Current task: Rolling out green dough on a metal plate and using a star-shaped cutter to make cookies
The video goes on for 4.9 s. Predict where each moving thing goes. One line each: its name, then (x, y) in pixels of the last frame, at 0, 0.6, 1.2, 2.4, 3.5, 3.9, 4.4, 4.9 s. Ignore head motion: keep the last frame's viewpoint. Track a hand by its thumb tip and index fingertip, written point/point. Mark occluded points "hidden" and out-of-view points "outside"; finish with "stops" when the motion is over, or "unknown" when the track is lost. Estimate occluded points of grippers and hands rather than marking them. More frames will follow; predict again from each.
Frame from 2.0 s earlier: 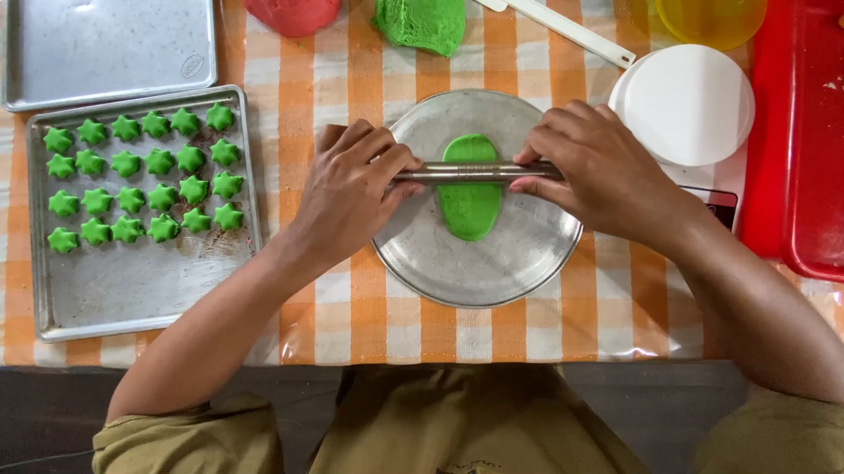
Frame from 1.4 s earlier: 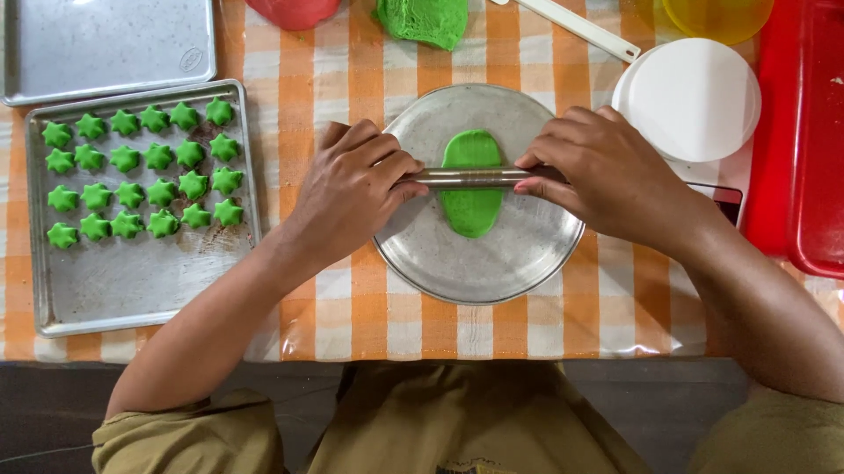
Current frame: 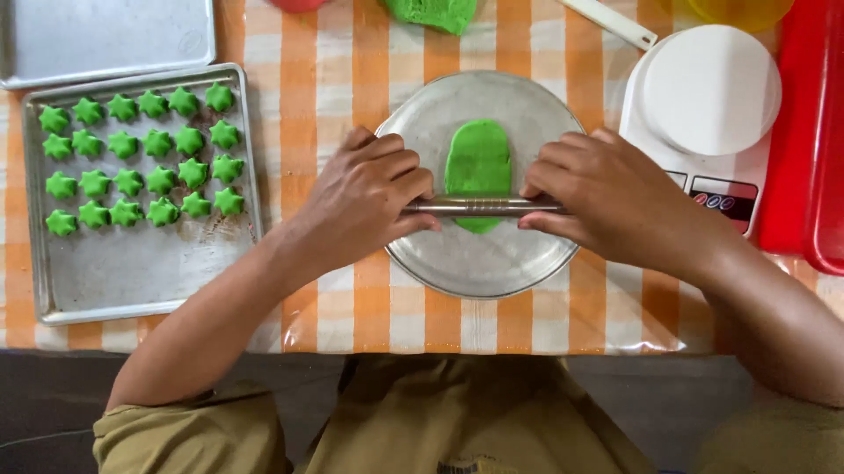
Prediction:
steel rolling pin: (480, 207) (480, 216) (482, 209) (482, 189) (483, 172) (483, 163) (483, 148) (482, 139)
left hand: (439, 235)/(420, 197) (444, 243)/(418, 206) (446, 220)/(421, 201) (441, 197)/(424, 179) (441, 181)/(428, 167) (445, 187)/(429, 149) (434, 157)/(428, 132) (432, 148)/(433, 127)
right hand: (524, 232)/(540, 205) (522, 239)/(540, 212) (521, 226)/(530, 210) (523, 210)/(527, 179) (531, 195)/(539, 169) (528, 193)/(528, 146) (528, 172)/(529, 128) (539, 148)/(538, 131)

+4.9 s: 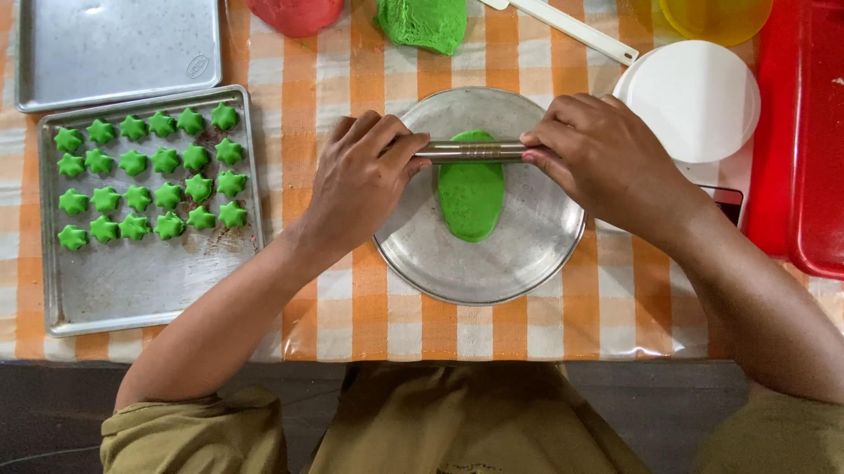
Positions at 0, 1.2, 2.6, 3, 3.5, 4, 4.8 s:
steel rolling pin: (472, 151) (467, 137) (468, 157) (472, 164) (471, 172) (471, 181) (471, 193)
left hand: (425, 161)/(425, 141) (410, 146)/(417, 127) (423, 163)/(425, 152) (438, 185)/(430, 141) (431, 188)/(421, 170) (430, 201)/(422, 179) (427, 213)/(418, 187)
right hand: (526, 159)/(526, 143) (526, 151)/(526, 124) (515, 172)/(508, 148) (512, 189)/(510, 141) (519, 189)/(518, 162) (521, 205)/(524, 174) (517, 213)/(515, 184)

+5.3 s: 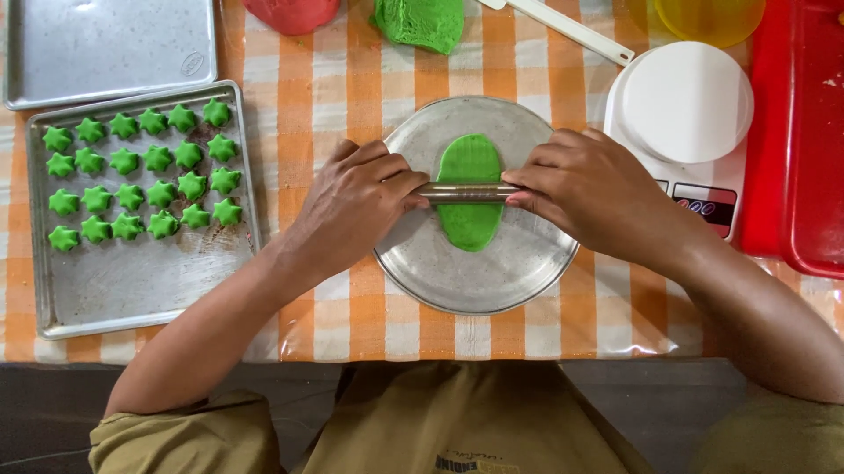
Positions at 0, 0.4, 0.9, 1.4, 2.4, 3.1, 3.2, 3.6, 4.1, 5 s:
steel rolling pin: (470, 194) (469, 202) (469, 204) (470, 221) (472, 233) (471, 235) (470, 235) (471, 227) (472, 219) (472, 196)
left hand: (424, 200)/(423, 181) (429, 222)/(418, 200) (424, 213)/(420, 198) (426, 247)/(409, 215) (434, 252)/(426, 224) (434, 247)/(420, 226) (440, 261)/(424, 213) (437, 243)/(416, 219) (442, 239)/(419, 211) (436, 203)/(430, 185)
right hand: (512, 206)/(506, 179) (512, 223)/(510, 193) (514, 215)/(511, 192) (513, 247)/(528, 216) (521, 252)/(523, 215) (516, 249)/(534, 230) (516, 252)/(528, 224) (516, 248)/(528, 226) (518, 242)/(523, 215) (517, 210)/(517, 189)

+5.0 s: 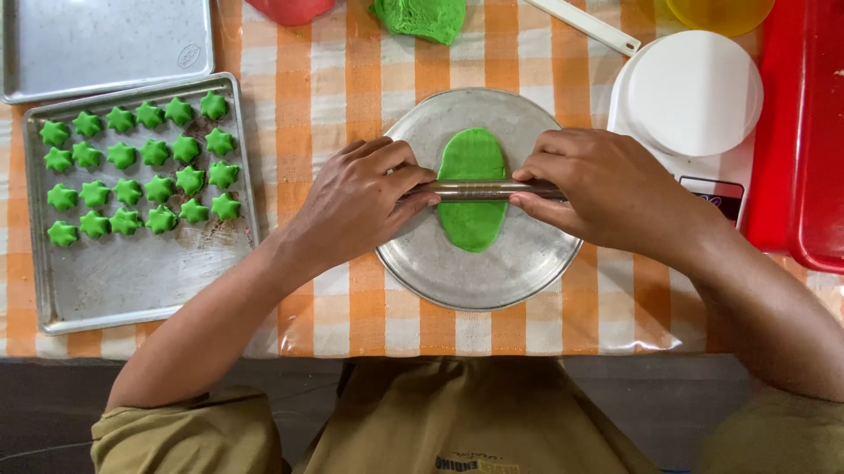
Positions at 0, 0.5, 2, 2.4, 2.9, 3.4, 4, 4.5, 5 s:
steel rolling pin: (473, 191) (472, 183) (472, 154) (472, 148) (472, 144) (470, 126) (470, 145) (470, 153) (471, 160)
left hand: (436, 198)/(430, 180) (434, 196)/(426, 174) (420, 164)/(420, 146) (422, 161)/(422, 141) (422, 153)/(427, 139) (408, 134)/(419, 107) (418, 155)/(421, 141) (419, 159)/(420, 148) (436, 174)/(425, 143)
right hand: (519, 205)/(519, 183) (518, 199)/(522, 178) (525, 166)/(518, 135) (526, 160)/(526, 136) (528, 160)/(529, 133) (526, 131)/(517, 104) (526, 169)/(527, 141) (519, 170)/(513, 139) (517, 175)/(513, 143)

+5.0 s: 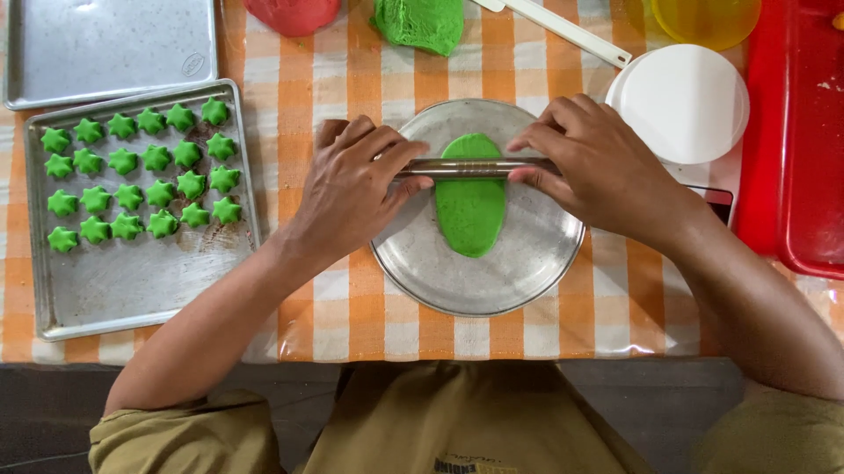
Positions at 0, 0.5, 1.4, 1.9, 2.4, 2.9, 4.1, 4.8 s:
steel rolling pin: (470, 167) (469, 177) (470, 197) (470, 200) (472, 208) (470, 222) (470, 236) (470, 252)
left hand: (436, 181)/(424, 151) (427, 190)/(418, 176) (434, 214)/(420, 192) (428, 212)/(422, 189) (433, 222)/(426, 189) (430, 243)/(414, 215) (434, 252)/(420, 223) (431, 274)/(418, 240)
right hand: (514, 182)/(510, 151) (516, 192)/(519, 167) (517, 221)/(524, 190) (517, 215)/(517, 192) (518, 222)/(519, 197) (513, 245)/(533, 215) (518, 252)/(524, 226) (514, 276)/(529, 244)

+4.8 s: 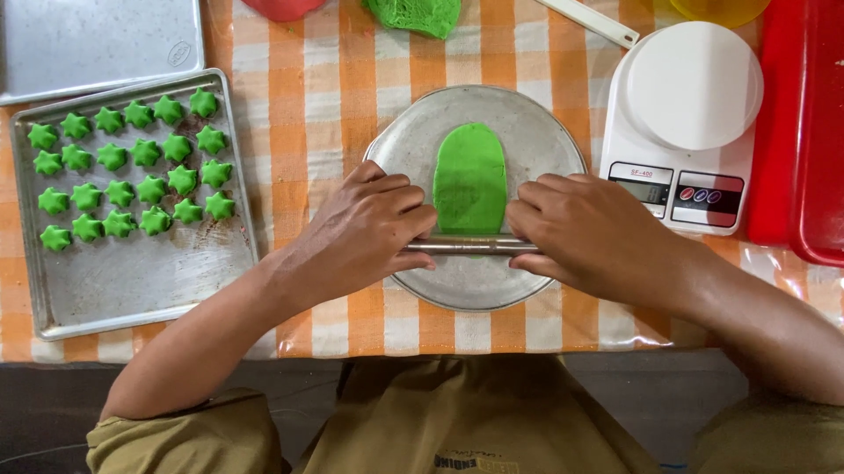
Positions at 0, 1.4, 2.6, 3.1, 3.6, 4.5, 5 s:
steel rolling pin: (471, 245) (471, 207) (473, 183) (471, 171) (470, 162) (471, 149) (469, 135)
left hand: (431, 269)/(417, 234) (437, 216)/(421, 200) (434, 194)/(426, 163) (432, 175)/(418, 166) (428, 171)/(420, 168) (428, 174)/(413, 146) (421, 140)/(408, 117)
right hand: (517, 268)/(532, 236) (514, 224)/(521, 198) (525, 200)/(521, 170) (527, 184)/(527, 161) (522, 179)/(523, 153) (524, 173)/(525, 135) (527, 145)/(519, 113)

